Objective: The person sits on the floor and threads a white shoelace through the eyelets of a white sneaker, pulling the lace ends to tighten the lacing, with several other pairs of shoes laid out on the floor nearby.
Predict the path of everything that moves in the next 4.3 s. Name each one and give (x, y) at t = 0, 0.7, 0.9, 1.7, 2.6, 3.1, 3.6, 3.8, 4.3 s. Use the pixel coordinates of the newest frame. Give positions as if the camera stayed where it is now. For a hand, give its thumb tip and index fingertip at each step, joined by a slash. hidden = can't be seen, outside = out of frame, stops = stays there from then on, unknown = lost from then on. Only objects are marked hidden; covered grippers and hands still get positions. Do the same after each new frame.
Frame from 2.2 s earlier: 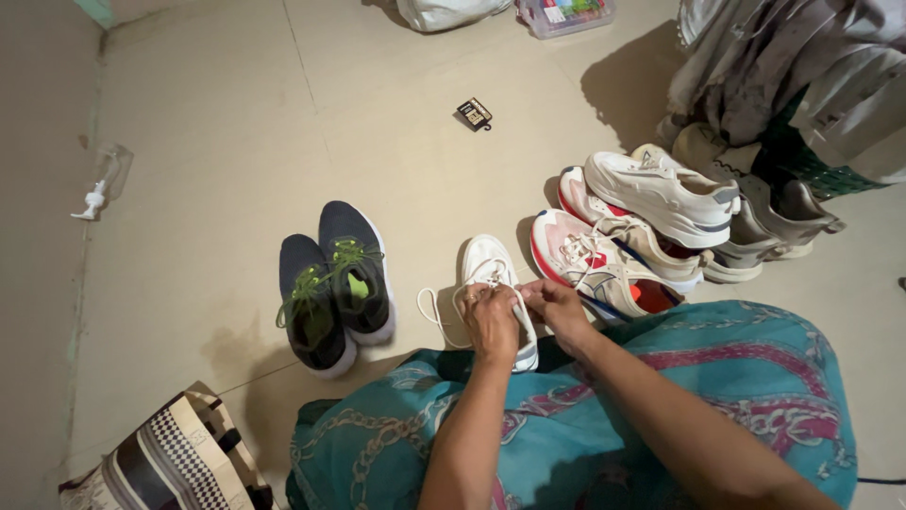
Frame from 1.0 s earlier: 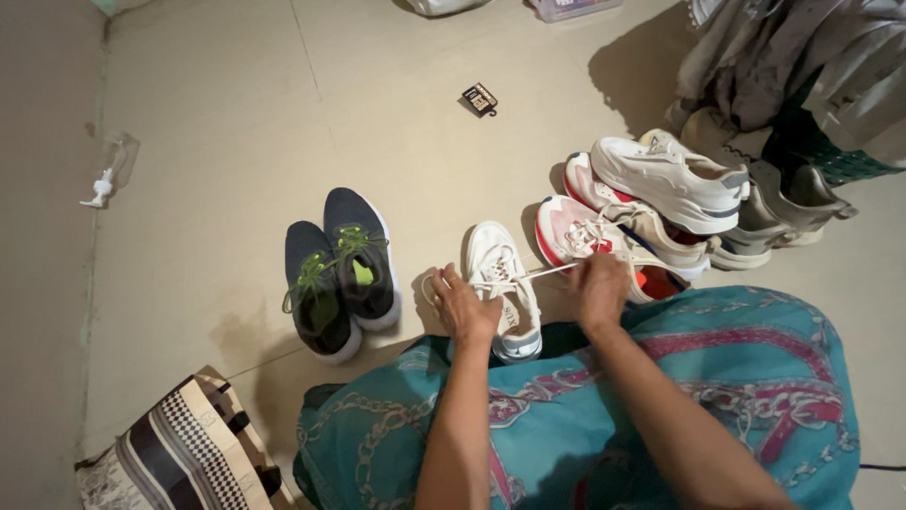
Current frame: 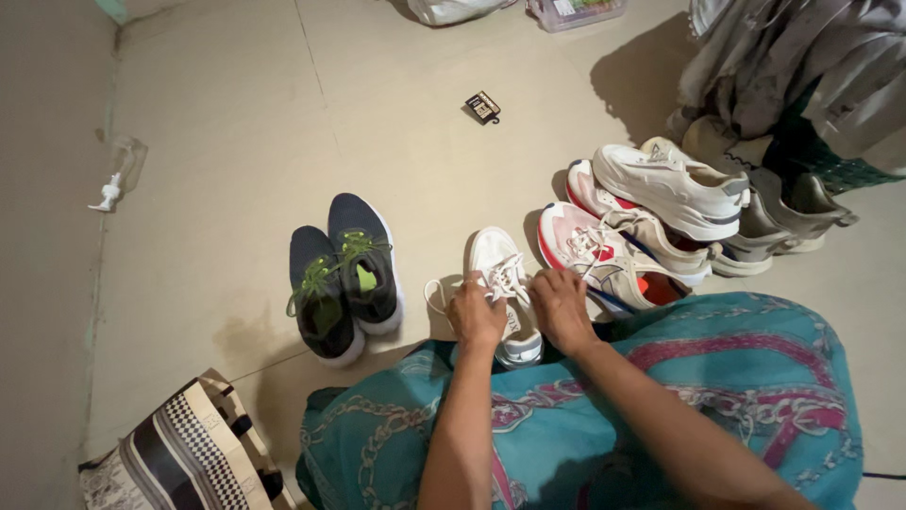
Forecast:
white sneaker: (504, 295) (503, 294) (504, 293) (505, 293) (512, 294) (542, 291) (539, 281) (533, 282) (531, 286)
left hand: (502, 299)/(479, 274) (501, 299)/(491, 286) (500, 298)/(491, 285) (496, 300)/(493, 285) (500, 283)/(497, 291) (561, 191)/(551, 205) (527, 250)/(509, 234) (525, 276)/(514, 266) (522, 267)/(521, 263)
right hand: (532, 297)/(533, 290) (533, 298)/(529, 286) (538, 290)/(538, 279) (538, 304)/(528, 287) (559, 283)/(561, 288) (544, 235)/(540, 242) (558, 85)/(543, 66) (557, 146)/(553, 110) (539, 277)/(548, 274)

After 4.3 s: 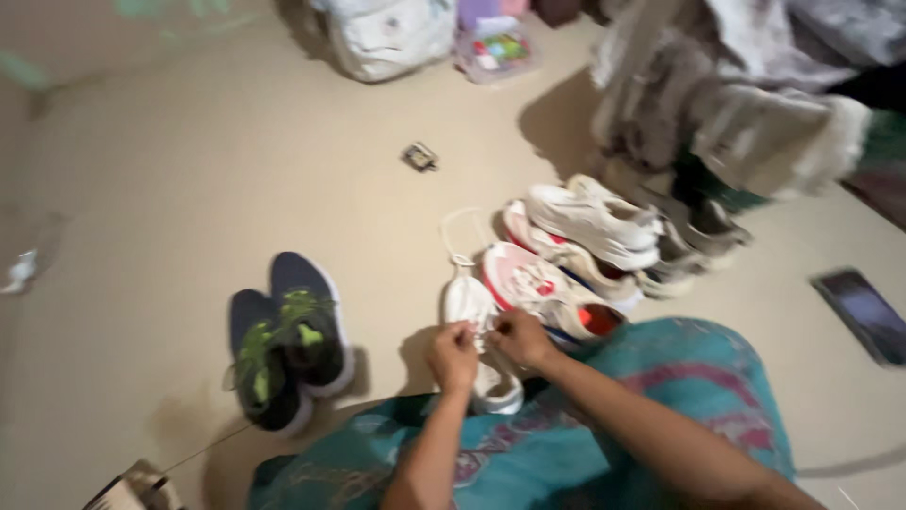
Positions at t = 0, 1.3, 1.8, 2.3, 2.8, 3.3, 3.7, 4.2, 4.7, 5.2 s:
left hand: (470, 327)/(469, 323) (478, 327)/(477, 332) (479, 334)/(475, 332) (469, 340)/(465, 335) (463, 341)/(459, 334) (457, 350)/(466, 341) (451, 368)/(447, 366) (453, 330)/(457, 340) (450, 319)/(461, 317) (467, 335)/(467, 311)
right hand: (488, 334)/(497, 330) (488, 345)/(487, 342) (486, 345)/(485, 336) (491, 318)/(484, 333) (588, 244)/(574, 262) (495, 351)/(489, 343) (525, 331)/(517, 327) (510, 323)/(503, 331) (507, 319)/(502, 326) (505, 321)/(491, 315)

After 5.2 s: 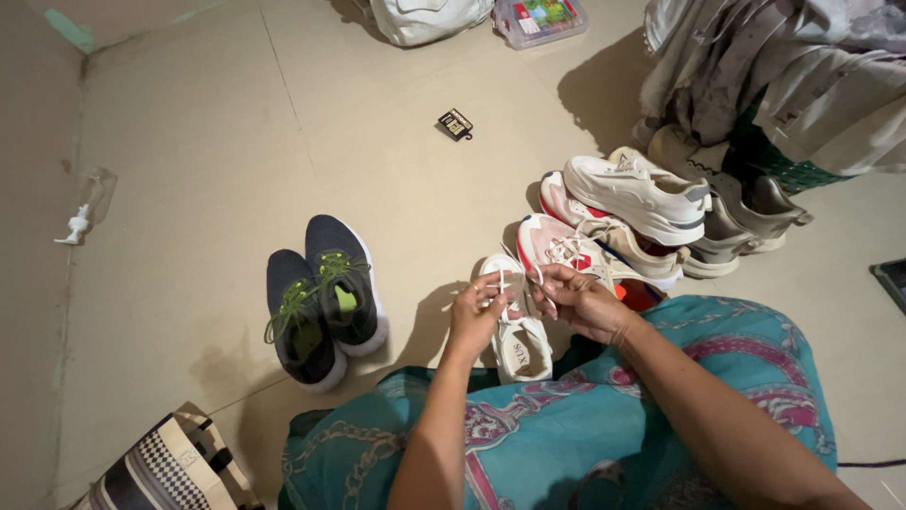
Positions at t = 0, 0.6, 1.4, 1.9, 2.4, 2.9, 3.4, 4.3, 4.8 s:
left hand: (505, 297)/(505, 273) (512, 304)/(506, 267) (524, 314)/(505, 286) (525, 318)/(506, 261) (516, 306)/(517, 300) (525, 311)/(537, 286) (490, 303)/(488, 303) (453, 322)/(450, 321) (521, 315)/(514, 312)
right hand: (546, 285)/(532, 277) (540, 294)/(529, 268) (537, 300)/(525, 289) (537, 302)/(533, 299) (531, 311)/(538, 313) (542, 294)/(528, 301) (559, 272)/(551, 280) (592, 264)/(589, 267) (536, 317)/(532, 303)

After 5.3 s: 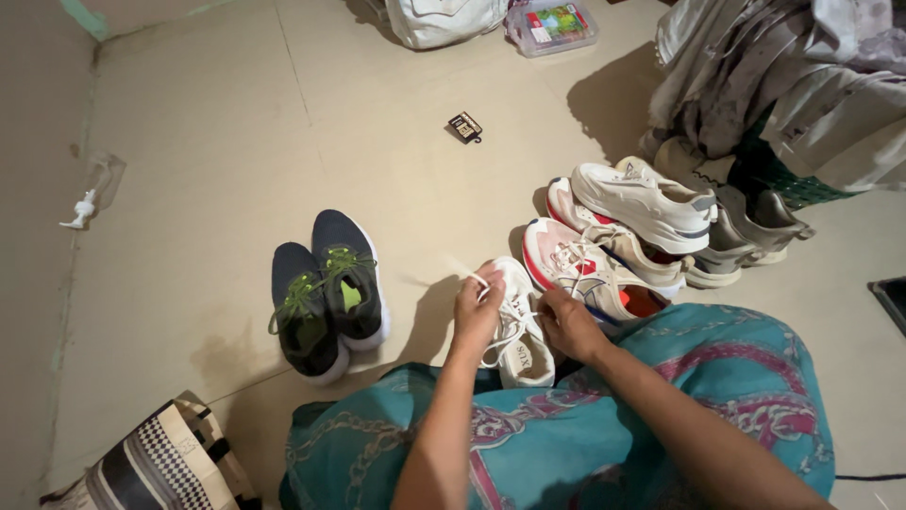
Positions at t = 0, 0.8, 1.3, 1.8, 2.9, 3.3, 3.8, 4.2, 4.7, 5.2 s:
white sneaker: (518, 323) (527, 317) (525, 318) (521, 316) (514, 320) (519, 318) (509, 316) (500, 319) (496, 315) (492, 310)
left hand: (504, 285)/(494, 276) (514, 324)/(507, 321) (512, 317)/(507, 318) (493, 322)/(493, 322) (523, 310)/(504, 321) (519, 310)/(513, 309) (520, 301)/(517, 295) (510, 289)/(514, 283) (522, 295)/(519, 287) (533, 319)/(499, 289)
right hand: (540, 318)/(543, 311) (548, 310)/(540, 303) (533, 313)/(539, 310) (537, 314)/(543, 309) (532, 310)/(548, 320) (527, 305)/(529, 315) (527, 298)/(519, 292) (513, 329)/(515, 319) (523, 260)/(517, 276) (506, 276)/(532, 260)

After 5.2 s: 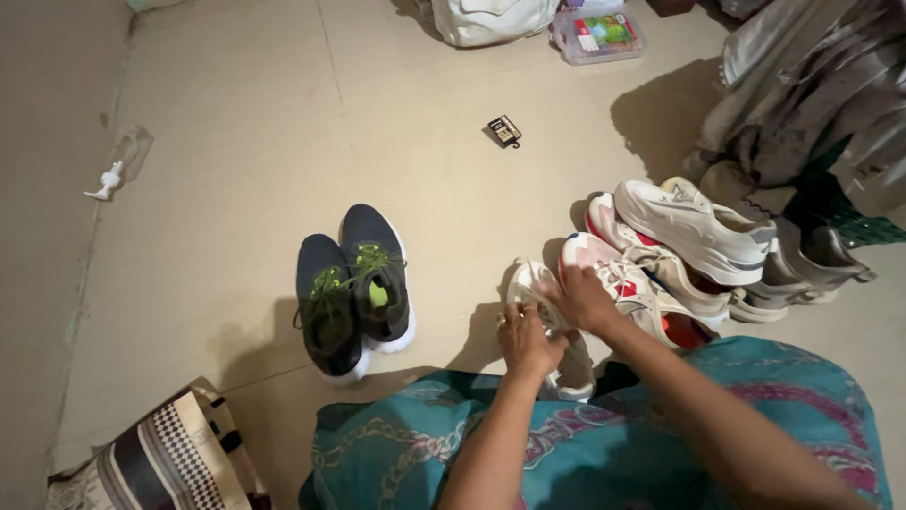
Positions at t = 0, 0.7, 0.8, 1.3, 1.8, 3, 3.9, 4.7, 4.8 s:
white sneaker: (551, 330) (528, 310) (529, 299) (545, 249) (539, 220) (475, 251) stops
white sneaker: (692, 231) (692, 231) (692, 231) (692, 231) (692, 231) (692, 231) (745, 280) (833, 206) (804, 219)
pink and red sneaker: (630, 295) (630, 295) (630, 295) (630, 295) (630, 295) (673, 281) (599, 358) (607, 237) (598, 221)
pink and red sneaker: (657, 262) (657, 262) (657, 262) (657, 262) (657, 262) (657, 262) (657, 262) (690, 168) (678, 179)
left hand: (568, 335)/(535, 300) (536, 328)/(515, 312) (539, 315)/(517, 299) (536, 246)/(532, 249) (551, 230)/(538, 228) (458, 317)/(453, 318) (588, 403)/(562, 380) (583, 263)/(585, 262) (566, 249)/(573, 256)
right hand: (541, 287)/(569, 273) (554, 333)/(557, 324) (556, 329)/(561, 316) (563, 287)/(570, 283) (583, 270)/(580, 257) (695, 321)/(694, 313) (694, 316)/(699, 281) (683, 302)/(704, 283) (673, 316)/(688, 293)

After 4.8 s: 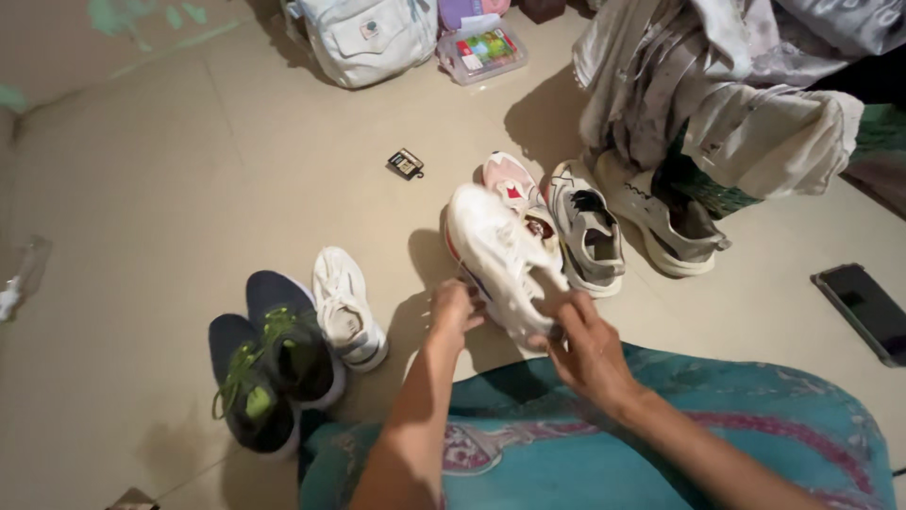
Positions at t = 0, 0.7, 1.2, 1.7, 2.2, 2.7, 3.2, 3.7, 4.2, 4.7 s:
white sneaker: (507, 264) (445, 354) (469, 379) (481, 373) (452, 405) (436, 403) (499, 376) (518, 391) (457, 405) (396, 451)
pink and red sneaker: (460, 255) (488, 257) stops
left hand: (458, 282)/(471, 285) (487, 359)/(488, 333) (499, 350)/(471, 331) (480, 342)/(465, 313) (488, 313)/(482, 307) (483, 317)/(472, 315) (413, 306)/(425, 301) (470, 318)/(468, 309) (390, 308)/(392, 304) (441, 335)/(445, 330)
right hand: (540, 340)/(546, 314) (495, 387)/(502, 371) (513, 359)/(515, 340) (527, 329)/(531, 318) (513, 335)/(516, 327) (528, 320)/(530, 320) (566, 294)/(556, 294) (551, 316)/(542, 302) (546, 314)/(545, 311) (530, 323)/(536, 327)

